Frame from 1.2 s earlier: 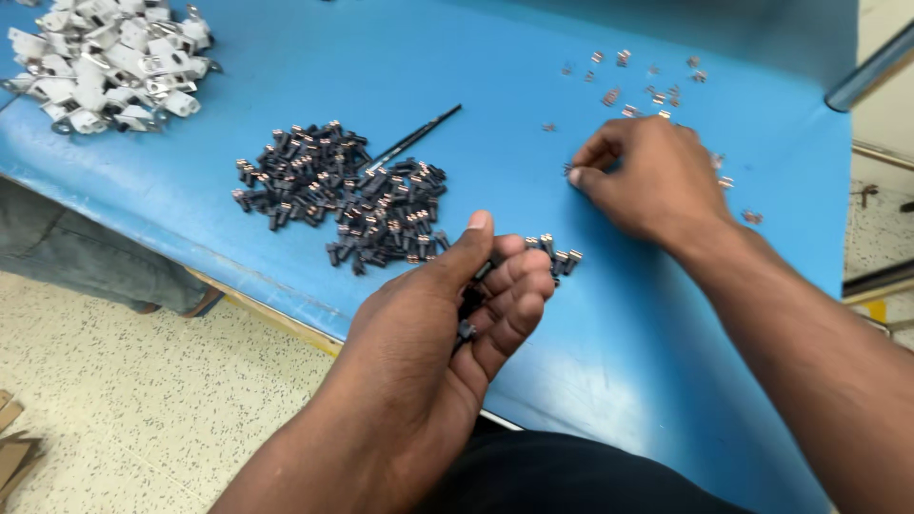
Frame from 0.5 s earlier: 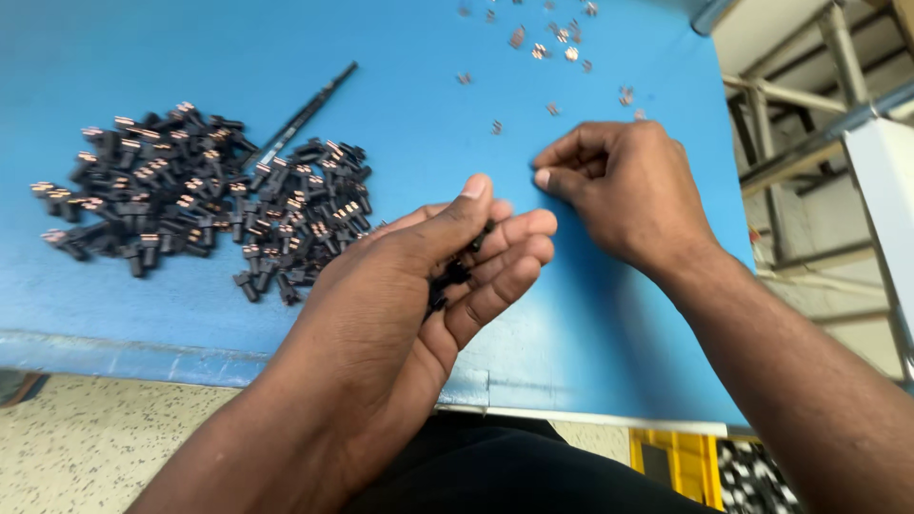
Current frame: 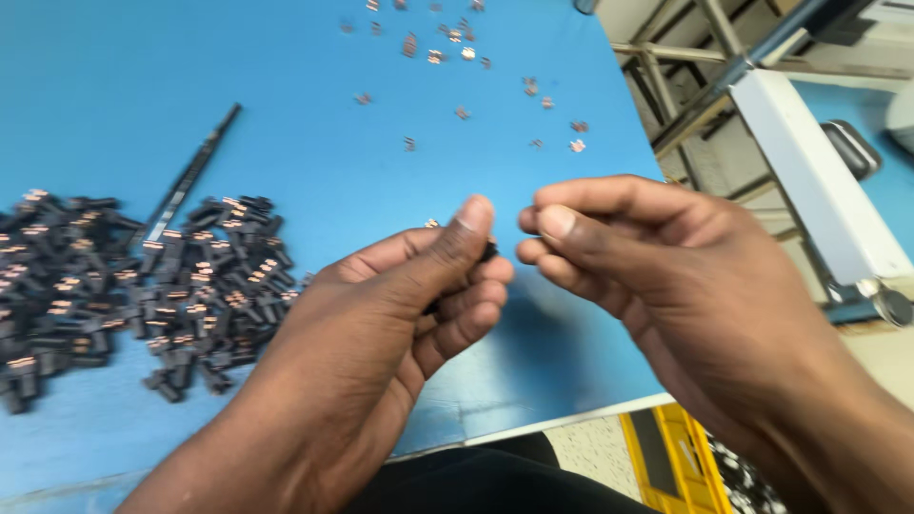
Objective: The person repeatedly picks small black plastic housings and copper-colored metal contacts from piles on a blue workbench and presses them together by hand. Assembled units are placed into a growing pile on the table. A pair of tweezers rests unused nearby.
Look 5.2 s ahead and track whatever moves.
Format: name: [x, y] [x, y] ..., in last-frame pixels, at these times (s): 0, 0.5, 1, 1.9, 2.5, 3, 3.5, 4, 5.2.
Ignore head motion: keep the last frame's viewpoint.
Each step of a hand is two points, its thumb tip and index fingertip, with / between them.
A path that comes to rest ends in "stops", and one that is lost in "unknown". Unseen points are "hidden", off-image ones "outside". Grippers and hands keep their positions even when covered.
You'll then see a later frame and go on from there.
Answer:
handful of black plastic housings: [433, 304] [359, 316] [360, 281] [297, 299] [313, 290] [272, 272] [267, 282] [268, 306] [314, 288]
black plastic housing: [487, 251] [433, 223] [433, 179] [356, 190] hidden hidden hidden hidden hidden
black plastic housing: hidden hidden hidden hidden hidden hidden [294, 151] [281, 170] [392, 199]
copper metal contact: [460, 178] [468, 187] [436, 164] hidden hidden hidden hidden hidden hidden
copper metal contact: [410, 144] [410, 144] [410, 144] [410, 144] [410, 144] [369, 135] [294, 119] hidden hidden
copper metal contact: [463, 113] [463, 113] [463, 113] [463, 113] [463, 113] hidden hidden hidden [399, 142]
left hand: [472, 222]/[488, 257] [400, 211]/[441, 241] [398, 173]/[446, 198] [325, 193]/[376, 214] [291, 230]/[327, 240] [229, 207]/[268, 213] [228, 129]/[306, 171] [234, 147]/[303, 201] [239, 206]/[305, 213]
right hand: [560, 212]/[536, 211] [494, 203]/[470, 162] [465, 162]/[445, 145] [390, 206]/[370, 180] [471, 169]/[473, 158] [410, 160]/[418, 167] [317, 108]/[298, 135] [300, 176]/[287, 153] [428, 125]/[412, 139]

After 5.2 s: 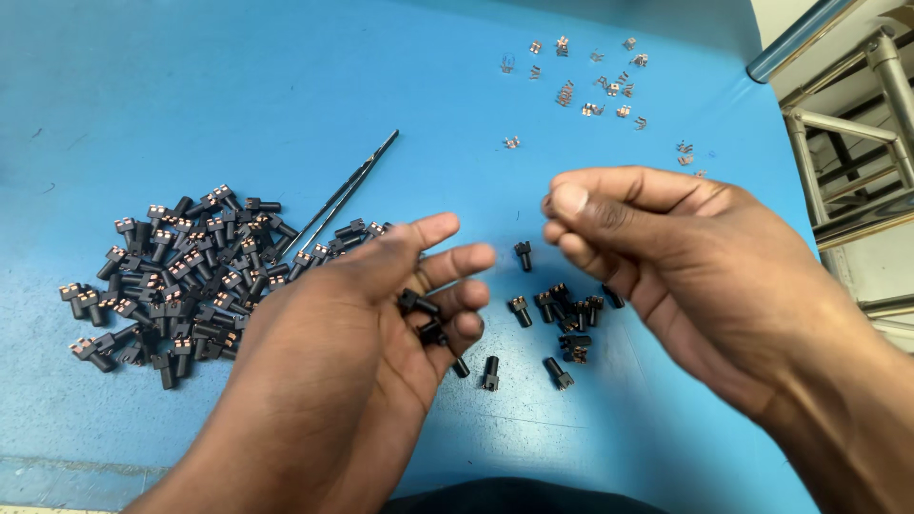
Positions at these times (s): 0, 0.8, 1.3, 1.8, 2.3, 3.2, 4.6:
handful of black plastic housings: [431, 331] [414, 354] [404, 367] hidden hidden hidden hidden
black plastic housing: [417, 303] [477, 263] hidden hidden hidden hidden hidden
black plastic housing: hidden hidden hidden hidden [436, 290] [485, 244] [531, 235]
copper metal contact: [511, 143] [511, 143] [511, 143] [518, 170] [526, 204] [494, 235] [586, 218]
left hand: [384, 239]/[438, 253] [437, 212]/[406, 305] [405, 296]/[406, 281] [408, 278]/[423, 259] [392, 227]/[431, 223] [443, 232]/[480, 263] [534, 270]/[519, 238]
right hand: [585, 194]/[561, 202] [504, 230]/[470, 236] [474, 258]/[479, 244] [513, 155]/[523, 144] [546, 221]/[535, 197] [521, 258]/[492, 223] [643, 205]/[581, 221]

